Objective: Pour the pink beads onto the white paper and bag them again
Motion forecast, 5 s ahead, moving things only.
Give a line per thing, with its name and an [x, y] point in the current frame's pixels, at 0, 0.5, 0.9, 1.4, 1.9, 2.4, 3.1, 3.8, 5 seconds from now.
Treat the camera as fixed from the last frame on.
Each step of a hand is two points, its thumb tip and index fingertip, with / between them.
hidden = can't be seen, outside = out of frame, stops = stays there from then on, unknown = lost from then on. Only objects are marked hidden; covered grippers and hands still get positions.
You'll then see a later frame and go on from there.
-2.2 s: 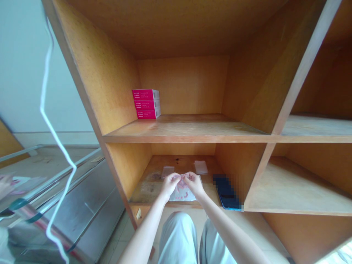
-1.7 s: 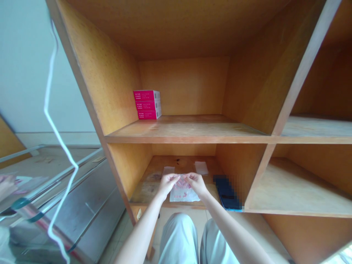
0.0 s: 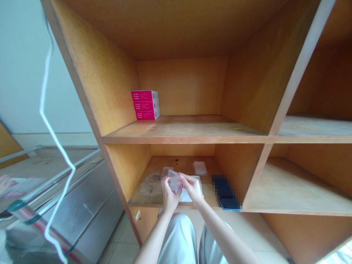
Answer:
small clear zip bag: [175, 181] [167, 171] stops
small clear zip bag: [200, 168] [200, 168] [200, 168] [200, 168] [200, 168] [199, 164] [198, 166] [184, 172] [182, 184]
left hand: [177, 187]/[172, 179] [169, 172]/[164, 167] [172, 172]/[166, 168] [173, 170]/[166, 167] [170, 186]/[166, 176] [170, 186]/[166, 177] [169, 185]/[166, 177] [176, 172]/[173, 170] [179, 177]/[180, 181]
right hand: [182, 177]/[178, 175] [195, 179]/[192, 179] [195, 179]/[192, 180] [194, 180]/[192, 181] [199, 173]/[196, 171] [196, 170]/[199, 163] [202, 159]/[201, 155] [193, 180]/[190, 172] [185, 181]/[183, 182]

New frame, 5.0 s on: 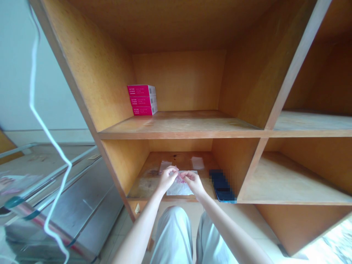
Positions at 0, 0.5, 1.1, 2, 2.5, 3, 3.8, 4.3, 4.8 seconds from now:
left hand: [177, 172]/[178, 176] [177, 173]/[178, 176] [176, 174]/[177, 177] [175, 173]/[176, 177] [177, 181]/[177, 166] [179, 183]/[179, 168] [176, 181]/[174, 171] [175, 181]/[171, 171] [175, 181]/[170, 171]
right hand: [183, 176]/[181, 177] [181, 175]/[179, 177] [182, 176]/[180, 178] [182, 174]/[177, 174] [180, 177]/[179, 181] [177, 178]/[178, 181] [192, 177]/[190, 180] unknown

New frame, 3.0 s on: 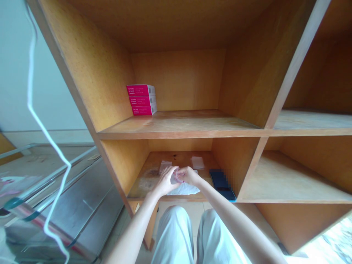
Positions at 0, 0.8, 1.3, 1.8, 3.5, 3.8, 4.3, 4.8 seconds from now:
left hand: [179, 183]/[179, 168] [177, 181]/[174, 170] [176, 181]/[171, 171] stops
right hand: [177, 178]/[178, 181] [192, 176]/[190, 180] unknown

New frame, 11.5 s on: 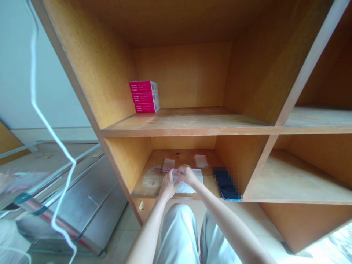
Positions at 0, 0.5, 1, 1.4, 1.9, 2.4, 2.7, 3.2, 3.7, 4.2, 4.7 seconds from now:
small clear zip bag: [176, 176] [175, 175] [176, 169] [180, 174] [182, 174] [185, 177] [185, 176] [183, 177] [184, 176] [184, 175] [184, 172]
left hand: [179, 179]/[174, 169] [178, 178]/[173, 168] [180, 172]/[173, 162] [178, 166]/[179, 167] [179, 165]/[179, 165] [183, 169]/[183, 169] [185, 169]/[185, 170] [184, 169]/[184, 170] [183, 170]/[183, 172] [181, 174]/[181, 175] [176, 174]/[174, 171]
right hand: [180, 173]/[178, 175] [177, 175]/[178, 180] [183, 167]/[182, 170] [186, 165]/[185, 167] [187, 166]/[186, 168] [188, 168]/[188, 171] [187, 168]/[186, 169] [186, 169]/[184, 169] [187, 169]/[185, 172] [188, 173]/[184, 176] [191, 168]/[186, 168]

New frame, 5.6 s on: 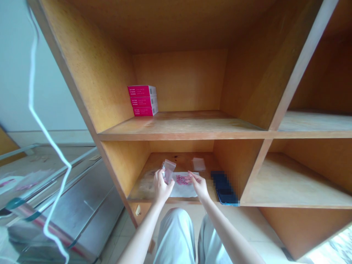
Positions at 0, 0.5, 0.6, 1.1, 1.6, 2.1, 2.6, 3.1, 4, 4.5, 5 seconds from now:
small clear zip bag: [199, 164] [199, 164] [199, 164] [199, 164] [199, 164] [198, 161] [198, 161] [196, 163] [188, 163] [179, 174] [179, 182]
left hand: [170, 179]/[166, 170] [169, 167]/[164, 163] [170, 167]/[164, 163] [172, 170]/[165, 166] [167, 173]/[163, 166] [166, 179]/[165, 171] [166, 179]/[165, 171] [165, 179]/[164, 171] [170, 173]/[169, 166] [173, 175]/[172, 173] [177, 174]/[177, 179]
right hand: [191, 175]/[187, 172] [193, 178]/[190, 178] [193, 178]/[190, 179] [193, 178]/[190, 179] [196, 174]/[193, 173] [195, 167]/[197, 160] [196, 166]/[198, 160] [200, 162]/[200, 161] [193, 170]/[193, 169] [181, 180]/[182, 180] [180, 178]/[180, 179]

